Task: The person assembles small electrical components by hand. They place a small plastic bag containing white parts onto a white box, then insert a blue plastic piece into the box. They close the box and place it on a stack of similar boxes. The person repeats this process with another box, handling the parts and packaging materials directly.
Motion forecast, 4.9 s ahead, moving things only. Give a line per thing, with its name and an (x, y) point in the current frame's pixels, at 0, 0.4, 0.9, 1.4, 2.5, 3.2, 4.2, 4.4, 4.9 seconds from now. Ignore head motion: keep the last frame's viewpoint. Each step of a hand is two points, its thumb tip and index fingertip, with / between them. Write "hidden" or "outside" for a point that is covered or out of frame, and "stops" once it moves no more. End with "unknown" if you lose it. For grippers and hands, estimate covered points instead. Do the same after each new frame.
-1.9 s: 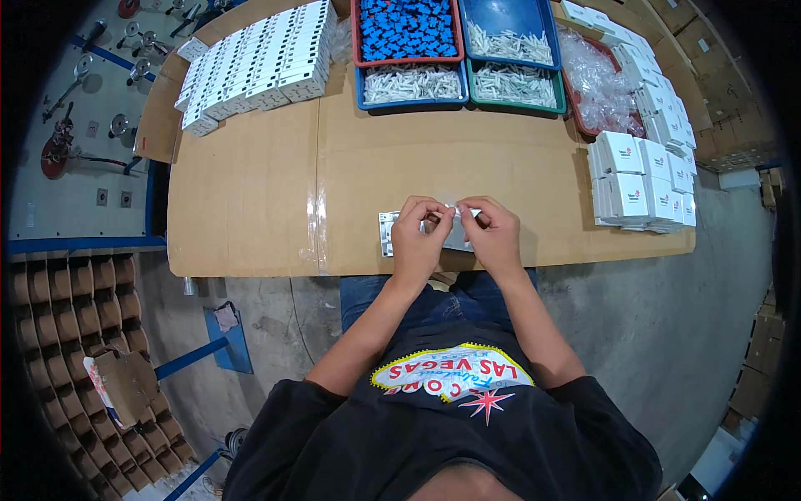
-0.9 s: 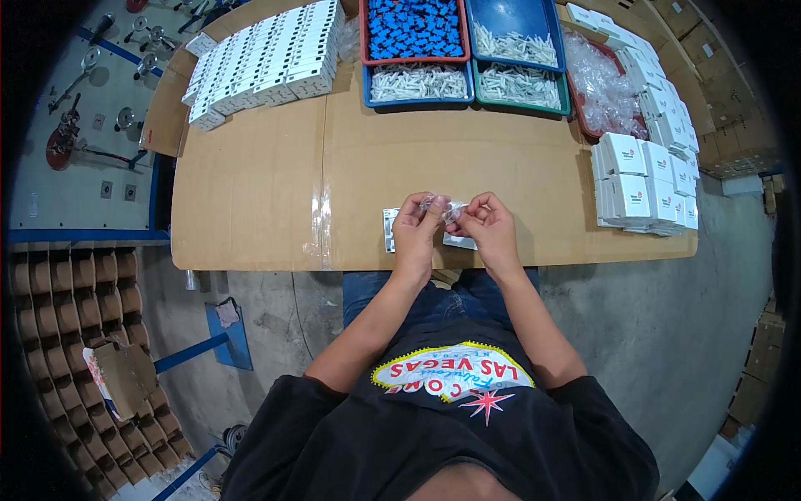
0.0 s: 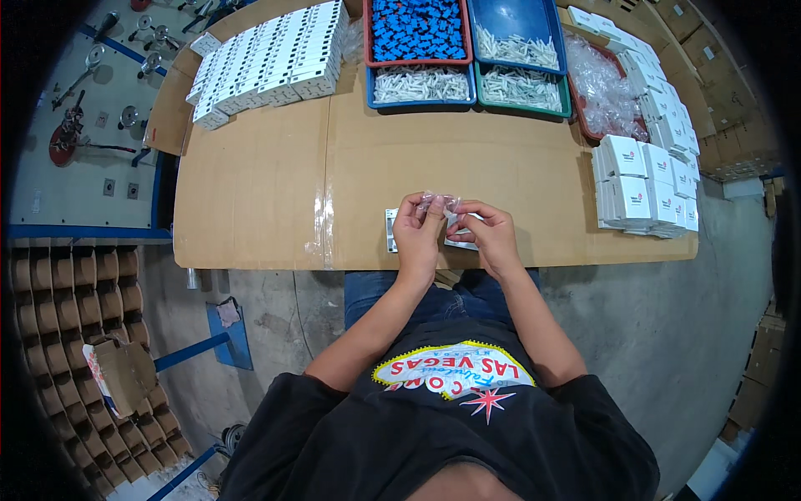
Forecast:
small clear plastic bag: (441, 205) (441, 206) (450, 209) (454, 214) (429, 220) (428, 234) (439, 230) (440, 233) (434, 234)
small white plastic pin: hidden hidden hidden hidden hidden (520, 46) (446, 200) (447, 216) (437, 233)
left hand: (439, 198)/(435, 195) (438, 198)/(437, 196) (434, 197)/(442, 200) (452, 217)/(440, 186) (443, 223)/(436, 202) (446, 238)/(440, 208) (431, 216)/(449, 200) (435, 219)/(453, 203) (424, 214)/(451, 203)
right hand: (461, 215)/(454, 208) (463, 213)/(456, 207) (462, 214)/(457, 215) (461, 215)/(459, 215) (524, 103)/(523, 98) (524, 48)/(526, 45) (453, 201)/(451, 193) (455, 213)/(453, 204) (448, 200)/(439, 202)

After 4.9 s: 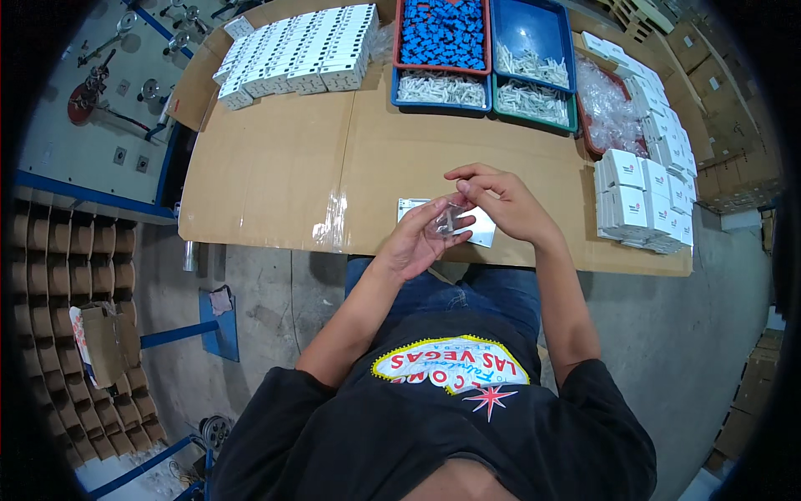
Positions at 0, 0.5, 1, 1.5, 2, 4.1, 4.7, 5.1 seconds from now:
small clear plastic bag: (447, 219) (447, 221) (440, 226) (436, 233) (428, 216) (442, 216) stops
small white plastic pin: (449, 219) (442, 231) (435, 234) (432, 240) (426, 226) (439, 223) hidden hidden
left hand: (439, 199)/(463, 194) (437, 200)/(457, 199) (435, 208)/(452, 205) (431, 214)/(454, 216) (421, 198)/(445, 195) (430, 196)/(451, 195) (432, 203)/(454, 202) (429, 202)/(452, 202)
right hand: (463, 186)/(454, 190) (448, 193)/(438, 201) (464, 145)/(460, 140) (467, 92)/(467, 90) (475, 81)/(478, 81) (441, 198)/(436, 207) (537, 114)/(536, 110) (537, 112)/(535, 112)

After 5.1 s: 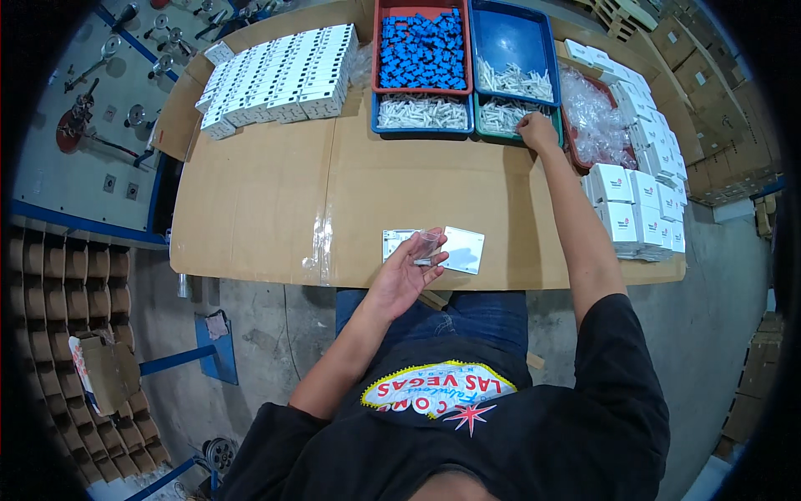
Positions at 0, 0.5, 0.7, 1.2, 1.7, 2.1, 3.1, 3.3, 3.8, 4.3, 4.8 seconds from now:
small white plastic pin: hidden (501, 137) (451, 200) (426, 236) (420, 243) hidden hidden hidden hidden hidden hidden
small white plastic pin: hidden hidden hidden hidden hidden hidden hidden hidden hidden (469, 155) (432, 242)
right hand: (521, 127)/(519, 127) (508, 140)/(506, 138) (464, 193)/(462, 189) (435, 231)/(433, 228) (425, 223)/(419, 223) (421, 222)/(415, 223) (491, 135)/(488, 132) (521, 96)/(521, 94) (519, 80)/(521, 78) (474, 150)/(472, 148) (440, 237)/(435, 233)

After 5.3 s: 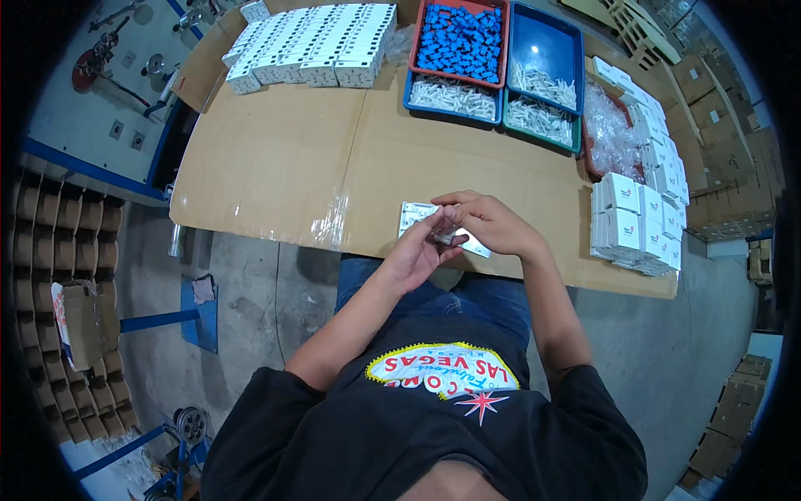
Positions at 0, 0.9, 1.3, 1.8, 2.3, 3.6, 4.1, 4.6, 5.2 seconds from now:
small clear plastic bag: (447, 225) (433, 226) (425, 211) (448, 213) (448, 220) stops
small white plastic pin: hidden hidden (478, 97) (468, 194) (452, 211) hidden hidden hidden hidden
left hand: (433, 210)/(453, 213) (419, 211)/(444, 211) (407, 196)/(435, 194) (433, 195)/(459, 200) (437, 201)/(457, 210) (451, 204)/(453, 202) stops
right hand: (450, 211)/(439, 214) (447, 96)/(443, 93) (470, 95)/(470, 90) (481, 197)/(479, 189) (462, 218)/(462, 213) (470, 214)/(470, 209) (466, 213)/(465, 207) (464, 214)/(463, 208) (458, 215)/(459, 213)

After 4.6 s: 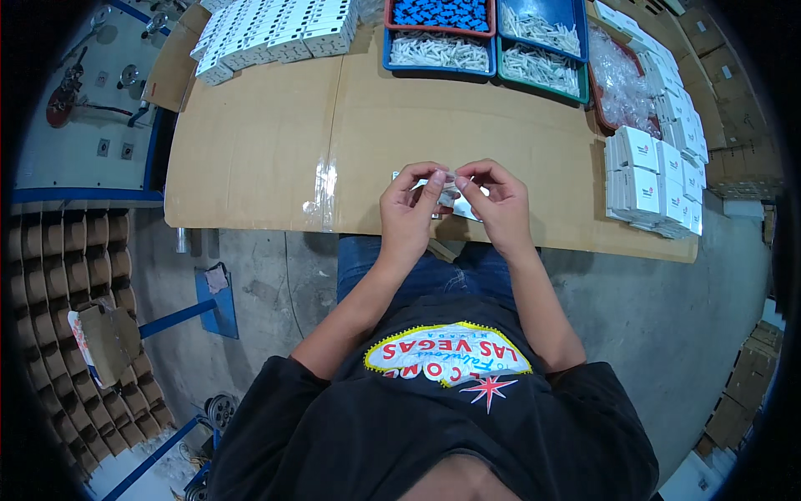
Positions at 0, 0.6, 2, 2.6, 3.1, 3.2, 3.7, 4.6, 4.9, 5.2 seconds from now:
small clear plastic bag: (448, 190) (445, 188) (442, 226) (417, 198) (416, 200) (416, 200) (418, 200) (418, 193) stops
left hand: (439, 173)/(444, 169) (439, 176)/(441, 171) (437, 223)/(432, 204) (410, 202)/(407, 192) (413, 204)/(406, 196) stops
right hand: (459, 183)/(457, 176) (453, 184)/(454, 182) (453, 230)/(443, 222) (429, 196)/(429, 192) (432, 198)/(425, 193) (432, 196)/(425, 192) (433, 203)/(431, 197) (438, 202)/(437, 197) stops

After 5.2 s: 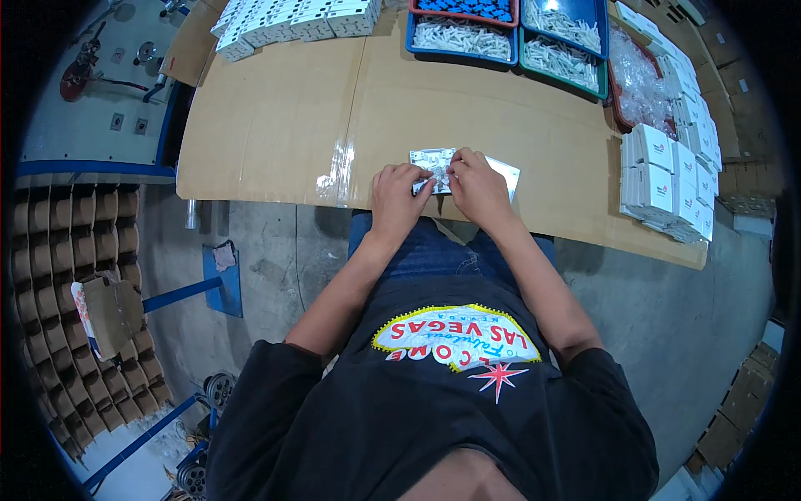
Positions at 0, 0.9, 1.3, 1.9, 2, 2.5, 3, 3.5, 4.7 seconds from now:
small clear plastic bag: (438, 174) (455, 161) stops
open white square box: (433, 170) (455, 159) (455, 159) (455, 159) (455, 159) (455, 159) (455, 159) (455, 159) hidden
blue plastic piece: hidden hidden hidden outside outside outside (521, 54) (473, 137) (445, 140)
left hand: (433, 182)/(426, 175) (451, 191)/(433, 134) (453, 191)/(433, 136) (455, 189)/(435, 137) (456, 189)/(436, 137) (452, 189)/(437, 134) stops
right hand: (452, 179)/(455, 174) (489, 131)/(490, 126) (509, 4)/outside outside outside outside (529, 63)/(518, 39) (472, 138)/(474, 126) (450, 151)/(450, 133)

